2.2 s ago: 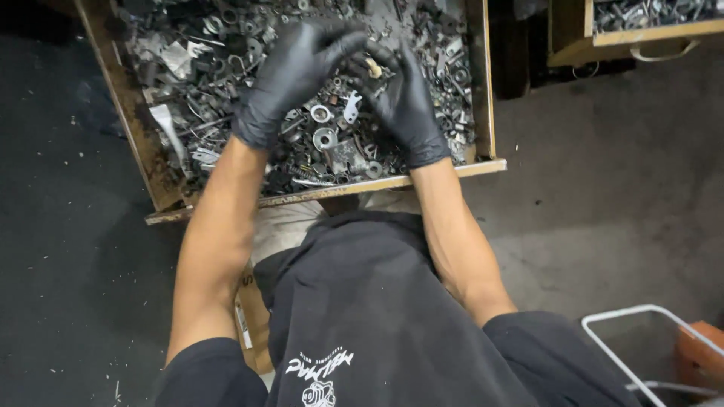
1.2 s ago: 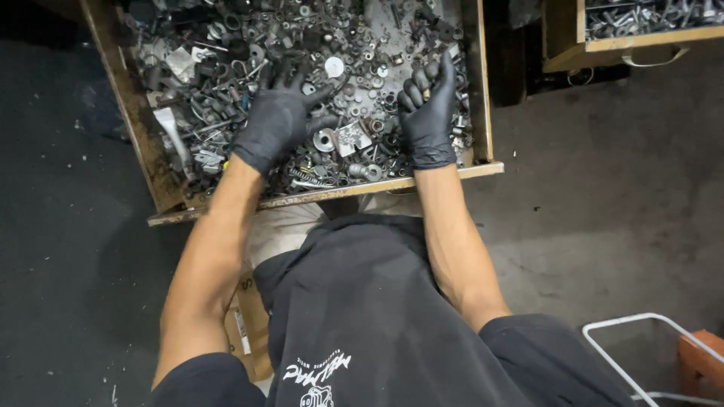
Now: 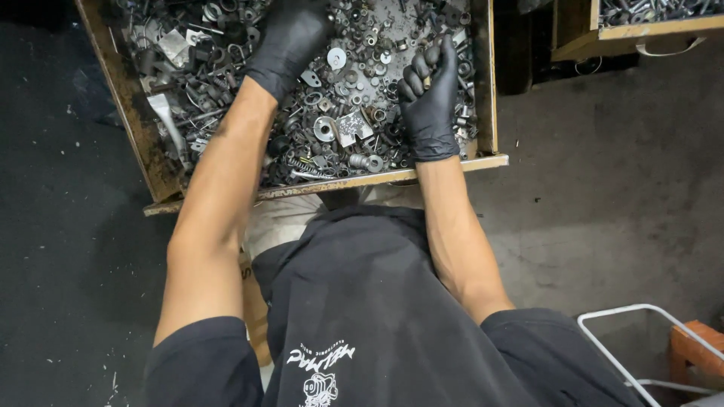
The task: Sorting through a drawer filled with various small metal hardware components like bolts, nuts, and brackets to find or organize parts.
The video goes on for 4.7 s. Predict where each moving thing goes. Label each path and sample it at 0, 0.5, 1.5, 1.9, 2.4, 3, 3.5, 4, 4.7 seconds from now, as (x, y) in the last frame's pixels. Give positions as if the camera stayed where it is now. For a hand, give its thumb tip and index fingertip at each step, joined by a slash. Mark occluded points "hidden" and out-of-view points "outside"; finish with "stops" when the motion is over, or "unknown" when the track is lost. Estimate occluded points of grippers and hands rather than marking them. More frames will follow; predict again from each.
handful of bolts with a brass piece: (428, 81) (384, 75) (382, 70) (392, 69) (393, 70) (395, 69) (393, 68) (403, 69) (386, 69)
left hand: (304, 22)/(316, 25) (371, 42)/(369, 38) (384, 43)/(383, 31) (319, 76)/(320, 69) (306, 53)/(325, 52) (319, 74)/(319, 79) (362, 56)/(363, 54) (320, 101)/(340, 103) (356, 57)/(361, 42)
right hand: (448, 39)/(433, 65) (409, 34)/(376, 39) (405, 32)/(378, 35) (414, 40)/(397, 53) (414, 42)/(398, 54) (417, 42)/(396, 50) (413, 40)/(397, 52) (424, 38)/(410, 53) (416, 34)/(382, 48)

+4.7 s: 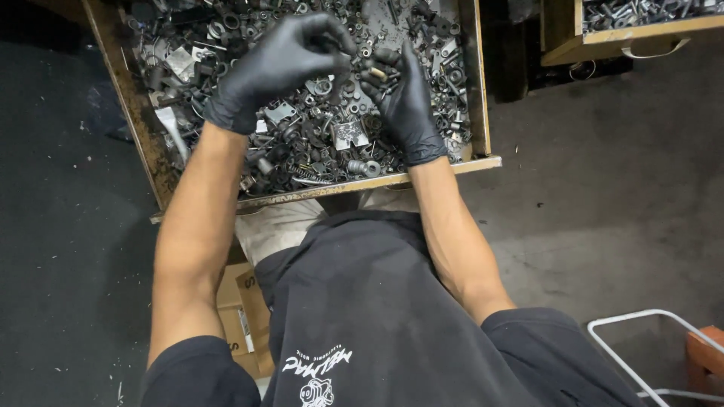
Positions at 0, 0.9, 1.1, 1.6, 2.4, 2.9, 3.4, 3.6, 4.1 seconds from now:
handful of bolts with a brass piece: (380, 76) (407, 84) stops
left hand: (349, 64)/(354, 50) (335, 136)/(342, 117) (323, 136)/(328, 105) (337, 131)/(356, 96) (341, 132)/(338, 105) (309, 106)/(341, 93) (269, 50)/(285, 50) (300, 76)/(310, 80) (321, 90)/(325, 98)
right hand: (408, 42)/(375, 57) (423, 42)/(414, 70) (418, 44)/(414, 73) stops

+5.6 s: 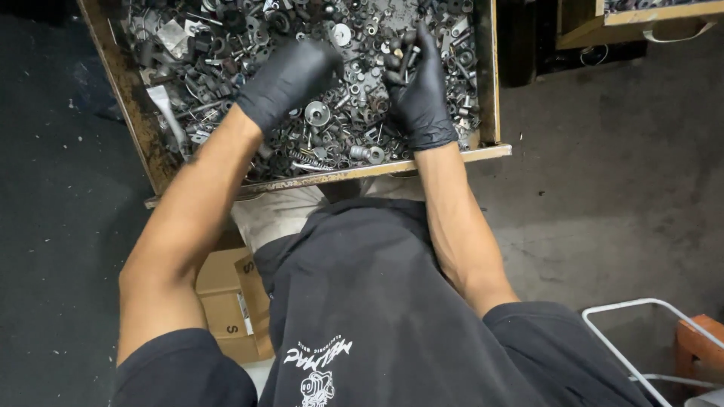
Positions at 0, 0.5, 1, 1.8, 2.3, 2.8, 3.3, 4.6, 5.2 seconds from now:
left hand: (335, 72)/(341, 74) (317, 73)/(327, 77) (307, 68)/(326, 77) (311, 58)/(312, 81) (323, 74)/(327, 72) (339, 45)/(342, 48) (319, 50)/(318, 67) (322, 74)/(339, 65) (399, 53)/(406, 42)
right hand: (420, 27)/(408, 42) (422, 30)/(410, 46) (424, 31)/(410, 48) (420, 32)/(407, 49) (417, 33)/(401, 46) (409, 32)/(389, 37) (415, 33)/(397, 39) (418, 33)/(401, 37) (413, 23)/(392, 16)

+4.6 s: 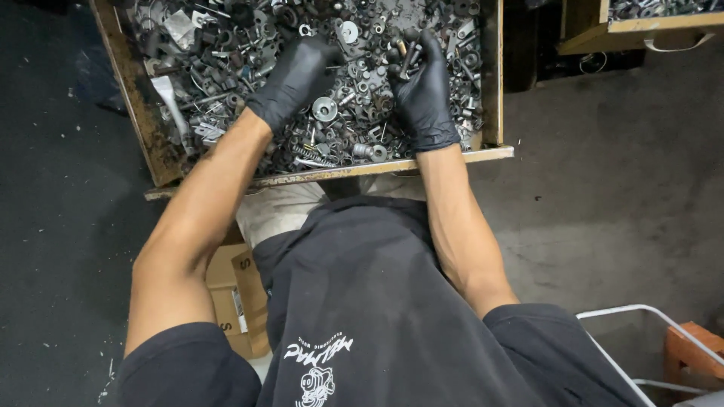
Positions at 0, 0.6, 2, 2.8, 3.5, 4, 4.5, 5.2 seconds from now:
handful of bolts with a brass piece: (407, 54) (399, 64) (451, 83) (453, 80) (451, 80) (448, 80) (447, 83) (429, 82)
large silver flanged washer: (325, 109) (325, 109) (325, 109) (325, 109) (299, 72) (276, 39) (282, 40) (282, 40)
left hand: (327, 70)/(345, 61) (406, 50)/(414, 39) (363, 61)/(364, 67) (367, 71)/(379, 74) (291, 60)/(302, 48) (324, 66)/(325, 72) (312, 51)/(317, 62) (357, 38)/(353, 35)
right hand: (425, 31)/(408, 35) (421, 21)/(399, 13) (471, 51)/(456, 66) (470, 47)/(462, 68) (467, 47)/(458, 68) (466, 46)/(455, 66) (465, 48)/(453, 68) (446, 43)/(428, 62)

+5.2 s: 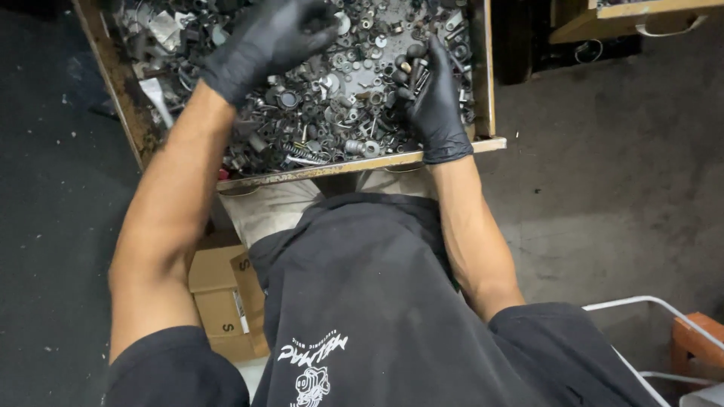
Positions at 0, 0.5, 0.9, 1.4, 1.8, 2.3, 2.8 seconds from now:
handful of bolts with a brass piece: (416, 75) (424, 74) (402, 79) (407, 77) (389, 85) (420, 84) (420, 83)
left hand: (342, 32)/(338, 30) (341, 43)/(348, 46) (319, 77)/(322, 76) (330, 79)/(327, 77) (382, 72)/(376, 63) (343, 118)/(346, 87) (313, 51)/(303, 39)
right hand: (432, 34)/(415, 54) (439, 36)/(426, 58) (421, 41)/(404, 43) (426, 41)/(408, 58) (413, 50)/(396, 59) (432, 40)/(427, 75) (432, 42)/(425, 71)

